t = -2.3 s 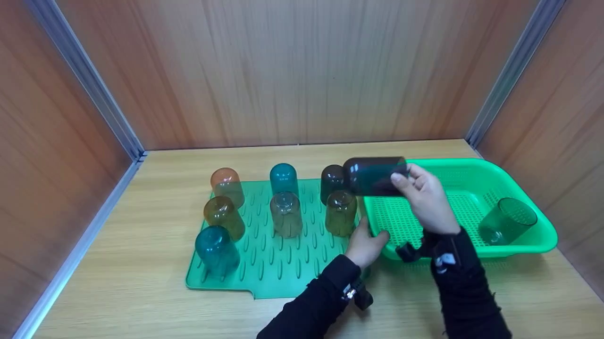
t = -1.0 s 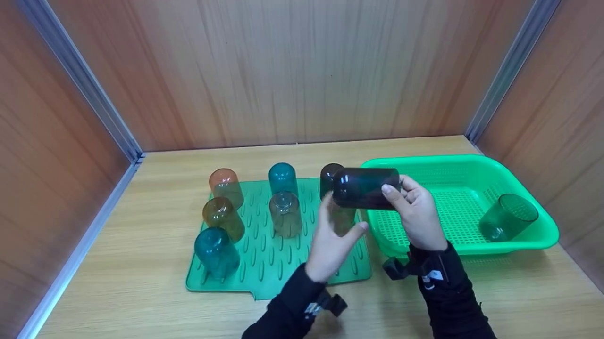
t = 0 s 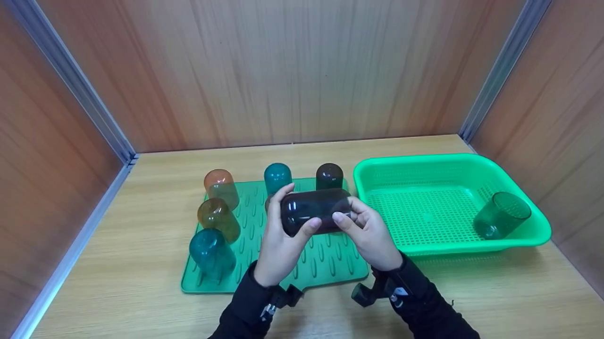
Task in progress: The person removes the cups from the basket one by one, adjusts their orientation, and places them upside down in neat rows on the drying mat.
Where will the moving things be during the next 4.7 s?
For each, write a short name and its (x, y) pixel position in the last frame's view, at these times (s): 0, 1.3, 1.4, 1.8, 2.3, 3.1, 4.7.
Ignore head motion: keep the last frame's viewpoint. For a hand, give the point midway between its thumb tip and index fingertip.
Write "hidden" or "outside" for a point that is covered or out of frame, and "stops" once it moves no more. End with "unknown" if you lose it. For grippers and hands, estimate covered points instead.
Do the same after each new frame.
dark purple-black cup: (315, 212) (283, 237) (283, 239) (285, 245) stops
left hand: (303, 201) (287, 227) (287, 230) (290, 236) (289, 233) (344, 213) (378, 224)
right hand: (327, 213) (327, 262) (328, 265) unknown

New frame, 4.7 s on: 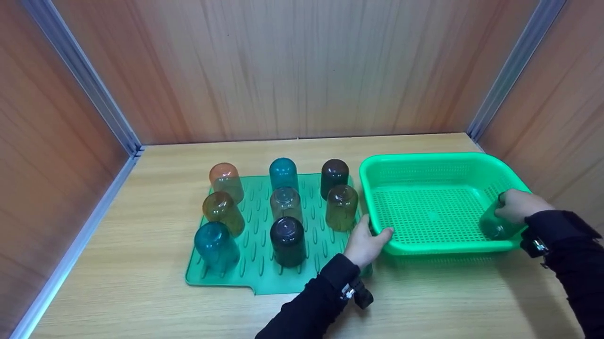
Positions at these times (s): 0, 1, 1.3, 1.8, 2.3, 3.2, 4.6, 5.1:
translucent smoky brown cup: hidden (427, 189) (390, 200) (354, 216) (359, 208) (354, 206) (344, 231) (349, 240)
left hand: (384, 222) (383, 222) (382, 222) (386, 216) (383, 216) (331, 196) (352, 224) (359, 232)

